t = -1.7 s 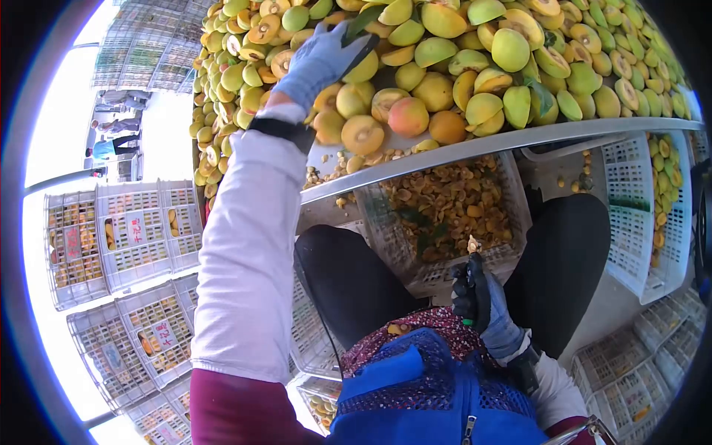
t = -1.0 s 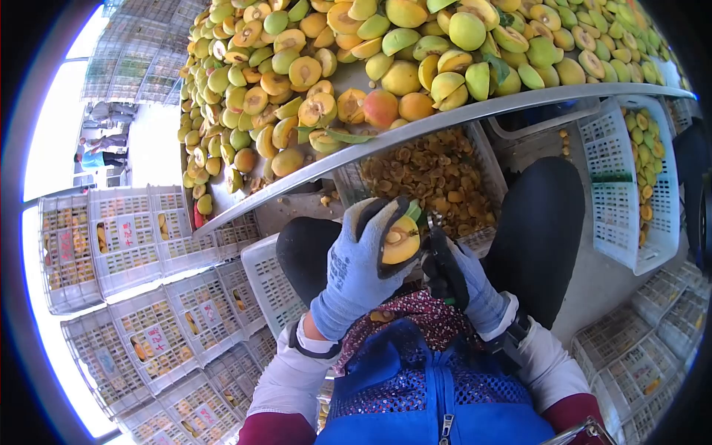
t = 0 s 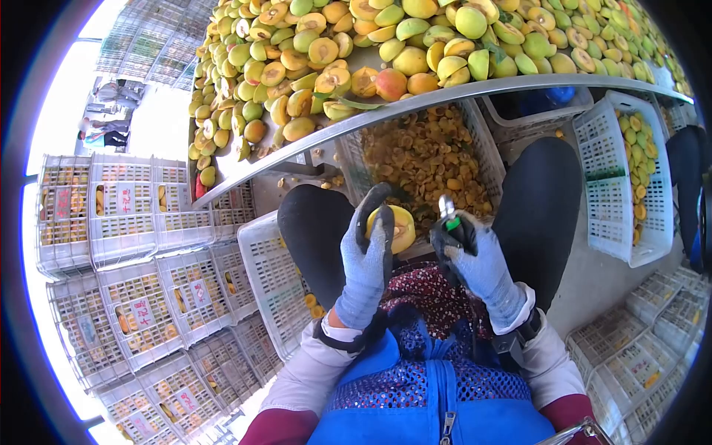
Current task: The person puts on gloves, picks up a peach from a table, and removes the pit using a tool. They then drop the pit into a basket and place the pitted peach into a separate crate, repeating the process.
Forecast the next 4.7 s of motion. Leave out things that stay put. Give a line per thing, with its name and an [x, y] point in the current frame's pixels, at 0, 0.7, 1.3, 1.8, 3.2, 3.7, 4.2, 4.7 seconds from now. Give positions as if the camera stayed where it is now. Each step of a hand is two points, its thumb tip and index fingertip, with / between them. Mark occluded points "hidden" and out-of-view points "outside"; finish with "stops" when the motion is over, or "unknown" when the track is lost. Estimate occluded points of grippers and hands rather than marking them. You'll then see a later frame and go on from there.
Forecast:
green-handled pitting tool: [451, 220] [423, 260] [419, 265] [429, 260] [434, 221] [456, 193] [424, 224] [419, 251]
yellow-green peach half: [392, 228] [411, 246] [415, 247] [426, 237] hidden hidden hidden hidden
yellow-green peach half: [339, 109] [339, 109] [339, 109] [339, 109] [339, 109] [397, 134] [405, 206] [404, 231]
peach pit: hidden hidden hidden hidden [428, 201] [449, 173] hidden hidden
left hand: [386, 209]/[381, 192] [394, 229]/[405, 217] [408, 230]/[416, 225] [414, 224]/[423, 211] [301, 129]/[291, 133] [403, 143]/[395, 112] [388, 183]/[405, 179] [387, 215]/[398, 205]
right hand: [441, 247]/[438, 226] [419, 281]/[426, 253] [424, 277]/[416, 270] [440, 249]/[430, 288] [435, 225]/[416, 230] [459, 184]/[432, 202] [423, 242]/[429, 223] [413, 271]/[423, 242]

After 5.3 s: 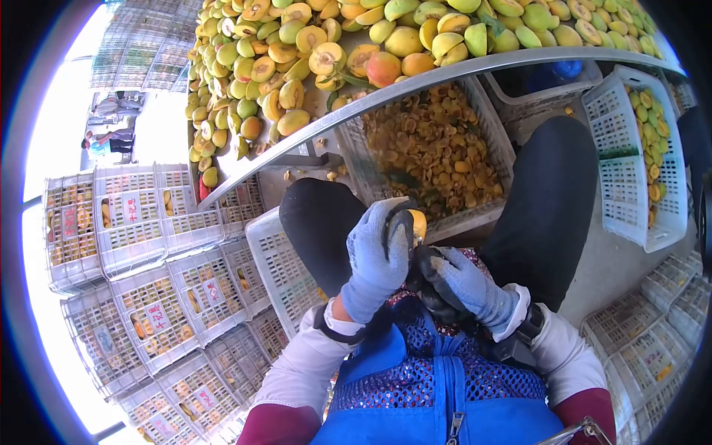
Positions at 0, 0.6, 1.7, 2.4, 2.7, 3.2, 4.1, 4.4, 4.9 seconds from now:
green-handled pitting tool: [421, 251] [432, 252] [448, 208] [456, 194] [454, 184] [425, 200] [423, 261] [430, 256] [432, 259]
yellow-green peach half: [413, 227] [428, 225] hidden hidden hidden hidden hidden hidden hidden
yellow-orange peach half: [293, 122] [293, 122] [293, 122] [314, 104] [323, 96] [402, 186] [412, 250] [420, 241] [431, 238]
left hand: [401, 219]/[403, 201] [414, 203]/[430, 198] [255, 168]/[245, 167] [348, 99]/[316, 104] [333, 94]/[328, 101] [383, 159]/[407, 154] [403, 224]/[408, 219] [407, 221]/[411, 214] [421, 220]/[427, 207]
right hand: [423, 270]/[412, 261] [442, 235]/[449, 273] [453, 199]/[436, 219] [454, 191]/[439, 200] [453, 190]/[439, 190] [427, 221]/[436, 202] [422, 284]/[424, 254] [430, 277]/[421, 258] [439, 262]/[426, 290]

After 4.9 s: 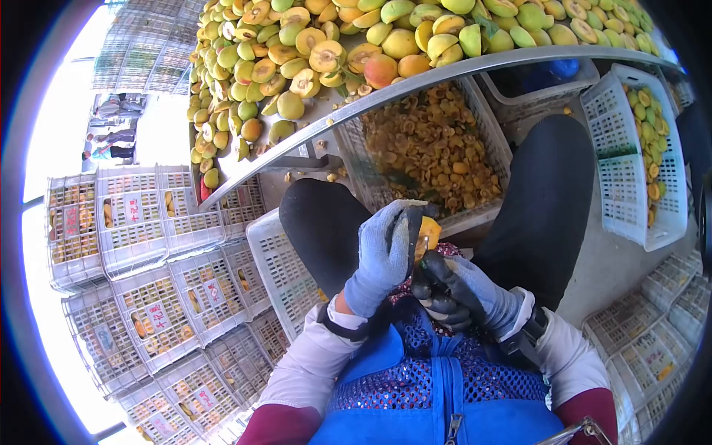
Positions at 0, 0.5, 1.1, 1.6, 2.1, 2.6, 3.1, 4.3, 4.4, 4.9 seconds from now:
green-handled pitting tool: [427, 256] [434, 262] [410, 225] [417, 180] [403, 218] [405, 238] [433, 200] [409, 259] [412, 256] [413, 254]
yellow-orange peach half: [426, 235] [401, 226] hidden hidden hidden hidden hidden hidden hidden hidden
yellow-green peach half: [290, 105] [290, 105] [290, 105] [336, 135] [387, 201] [386, 217] [393, 211] [399, 238] stops
left hand: [416, 218]/[422, 205] [421, 228]/[397, 198] [254, 162]/[249, 162] [333, 127]/[329, 103] [362, 183]/[373, 172] [367, 208]/[370, 188] [373, 200]/[389, 192] [384, 225]/[386, 220] [380, 221]/[387, 217] [372, 223]/[384, 212]
right hand: [434, 258]/[421, 287] [440, 247]/[433, 291] [423, 212]/[413, 252] [435, 189]/[409, 217] [399, 240]/[411, 216] [402, 260]/[406, 240] [415, 225]/[415, 212] [404, 282]/[409, 255] [405, 280]/[408, 256] [405, 278]/[413, 250]

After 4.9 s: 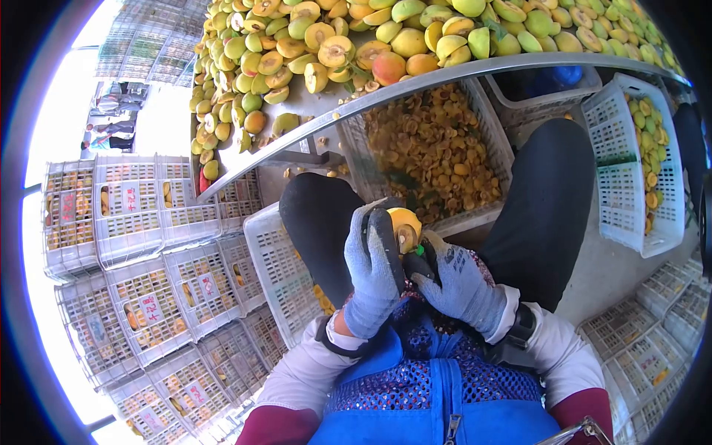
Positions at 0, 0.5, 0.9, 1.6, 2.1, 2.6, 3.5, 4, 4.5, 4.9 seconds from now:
green-handled pitting tool: [417, 249] [419, 243] [421, 250] [423, 249] [425, 249] [424, 247] [430, 209] [429, 189] [434, 197] [424, 226]
yellow-green peach half: [403, 229] [407, 224] [409, 236] [405, 231] [418, 226] [419, 221] hidden hidden hidden hidden
yellow-green peach half: [285, 125] [285, 125] [285, 125] [285, 125] [285, 125] [285, 125] [285, 125] [358, 142] [396, 193] [414, 210]
left hand: [378, 216]/[390, 206] [388, 211]/[395, 205] [402, 213]/[410, 214] [397, 218]/[401, 202] [418, 211]/[423, 202] [422, 206]/[431, 200] [273, 138]/[256, 140] [337, 132]/[359, 119] [373, 170]/[393, 165] [396, 209]/[402, 189]
right hand: [409, 273]/[417, 246] [412, 266]/[413, 248] [415, 266]/[416, 251] [414, 271]/[417, 240] [427, 255]/[416, 265] [434, 233]/[439, 269] [440, 199]/[426, 227] [434, 201]/[423, 199] [420, 221]/[428, 200] [413, 239]/[425, 217]

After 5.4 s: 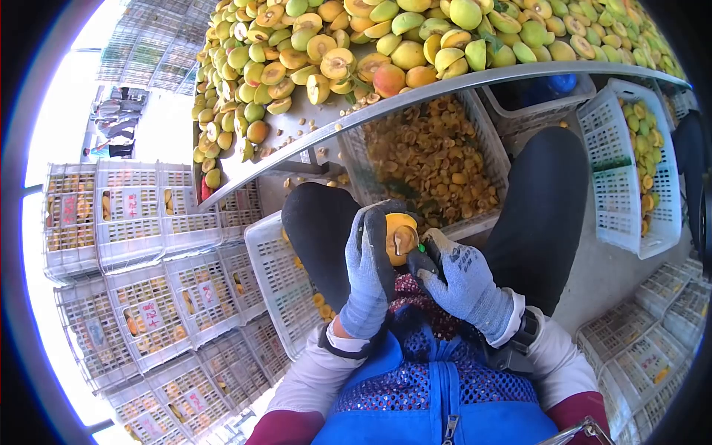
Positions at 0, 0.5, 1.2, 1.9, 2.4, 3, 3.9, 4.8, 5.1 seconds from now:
green-handled pitting tool: [419, 248] [422, 263] [429, 250] [424, 262] [432, 259] [445, 224] [427, 172] [424, 204] [422, 217]
yellow-green peach half: [399, 237] [410, 247] [414, 237] [417, 245] [428, 236] [258, 220] hidden hidden hidden
large yellow peach half: [337, 63] [337, 63] [337, 63] [337, 63] [337, 63] [337, 63] [395, 156] [389, 214] [393, 164]
peach pit: hidden hidden hidden hidden hidden [437, 207] [441, 154] hidden hidden
left hand: [378, 214]/[395, 208] [395, 228]/[407, 221] [407, 216]/[418, 212] [406, 232]/[415, 224] [431, 217]/[439, 209] [257, 214]/[248, 214] [385, 197]/[388, 153] [399, 241]/[365, 177] [382, 207]/[380, 185]
right hand: [415, 270]/[430, 250] [417, 286]/[429, 260] [428, 264]/[419, 256] [422, 282]/[419, 259] [442, 240]/[443, 279] [455, 212]/[443, 244] [436, 161]/[422, 202] [416, 226]/[401, 211] [406, 240]/[400, 214]

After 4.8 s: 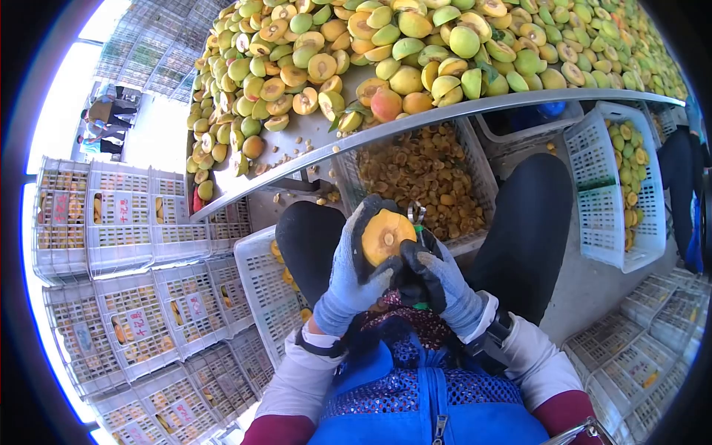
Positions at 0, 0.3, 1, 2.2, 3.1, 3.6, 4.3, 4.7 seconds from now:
green-handled pitting tool: [418, 228] [417, 240] [424, 240] [458, 199] [381, 308] [402, 272] [408, 284] [422, 279]
large yellow peach half: [388, 238] [393, 192] hidden [434, 200] [379, 262] [377, 264] [386, 265] [408, 259]
left hand: [396, 263]/[366, 202] [381, 231]/[378, 209] [424, 164]/[415, 163] [416, 210]/[408, 191] [375, 251]/[384, 247] [367, 243]/[380, 233] [389, 253]/[392, 244] [397, 235]/[417, 240]
right hand: [412, 249]/[396, 234] [402, 262]/[396, 237] [420, 257]/[416, 246] [442, 219]/[435, 210] [384, 305]/[383, 286] [398, 291]/[412, 269] [408, 297]/[402, 292] [431, 258]/[425, 298]

